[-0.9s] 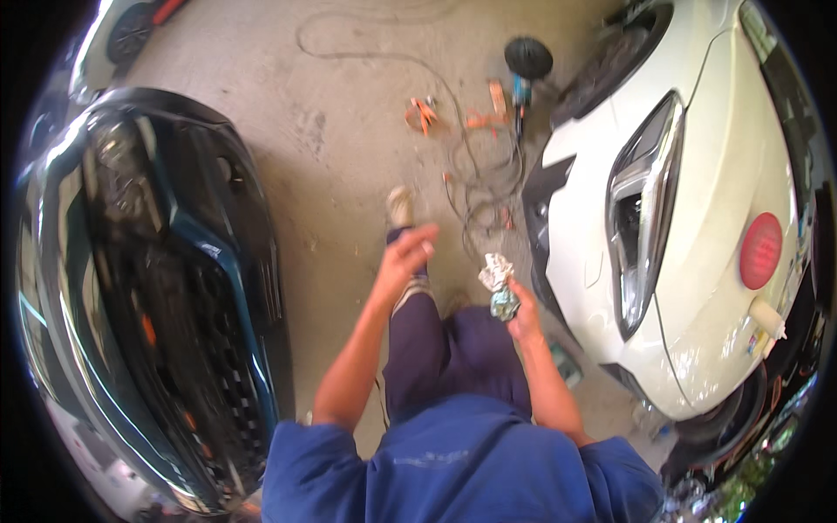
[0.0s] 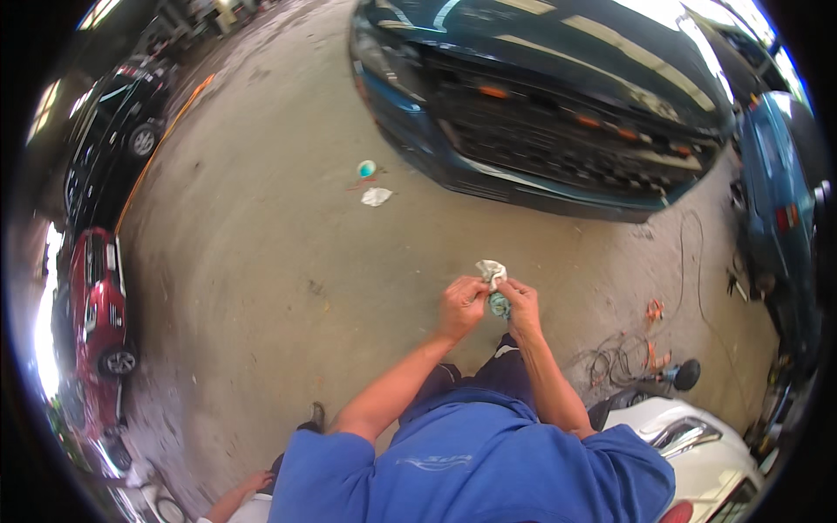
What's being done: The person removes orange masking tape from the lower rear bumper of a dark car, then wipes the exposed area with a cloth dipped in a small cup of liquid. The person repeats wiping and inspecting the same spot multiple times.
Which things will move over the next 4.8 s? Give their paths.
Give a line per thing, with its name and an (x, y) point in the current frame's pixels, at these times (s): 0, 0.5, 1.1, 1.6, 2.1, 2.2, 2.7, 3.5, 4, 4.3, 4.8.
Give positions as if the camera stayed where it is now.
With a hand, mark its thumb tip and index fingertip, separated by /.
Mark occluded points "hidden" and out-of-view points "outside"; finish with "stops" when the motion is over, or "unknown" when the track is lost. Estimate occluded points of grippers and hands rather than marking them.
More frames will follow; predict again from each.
crumpled teal cloth: (498, 305) (378, 250) (344, 166) (357, 208) (398, 217) (401, 216) (410, 217) (407, 209) (399, 201) (396, 198) (412, 220)
small stained white rag: (490, 273) (360, 226) (341, 148) (362, 196) (401, 205) (403, 205) (412, 207) (409, 197) (400, 188) (398, 186) (415, 211)
left hand: (486, 287)/(487, 284) (359, 239)/(360, 231) (338, 157)/(341, 151) (351, 194)/(358, 190) (366, 190)/(369, 184) (371, 185)/(370, 180) (371, 185)/(374, 180) (369, 182)/(373, 176) (386, 187)/(394, 181) (393, 192)/(401, 187) (378, 176)/(381, 171)
right hand: (500, 282)/(491, 282) (367, 231)/(361, 236) (346, 152)/(341, 156) (366, 198)/(364, 201) (403, 208)/(405, 211) (406, 208)/(408, 209) (413, 209)/(417, 209) (412, 200)/(415, 199) (404, 192)/(405, 190) (401, 189)/(403, 187) (413, 213)/(422, 213)

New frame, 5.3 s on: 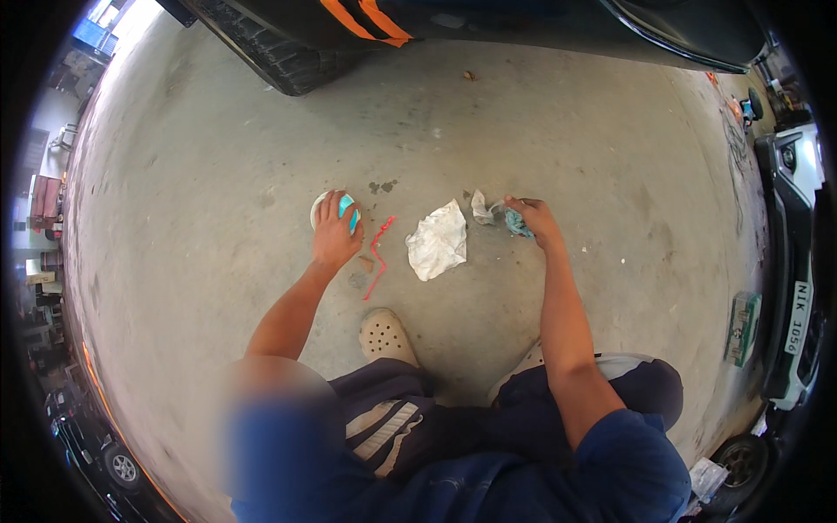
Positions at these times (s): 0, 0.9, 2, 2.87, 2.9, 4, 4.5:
crumpled teal cloth: (518, 222) (461, 201) (486, 193) (488, 182) (492, 183) (511, 183) (517, 184)
left hand: (362, 224)/(359, 207) (409, 196)/(403, 181) (361, 211)/(348, 191) (364, 176)/(356, 145) (367, 193)/(356, 165) unknown
right hand: (504, 199)/(506, 207) (467, 177)/(450, 179) (496, 168)/(476, 166) (501, 154)/(481, 145) (506, 154)/(486, 146) (524, 163)/(508, 153) (530, 164)/(514, 154)

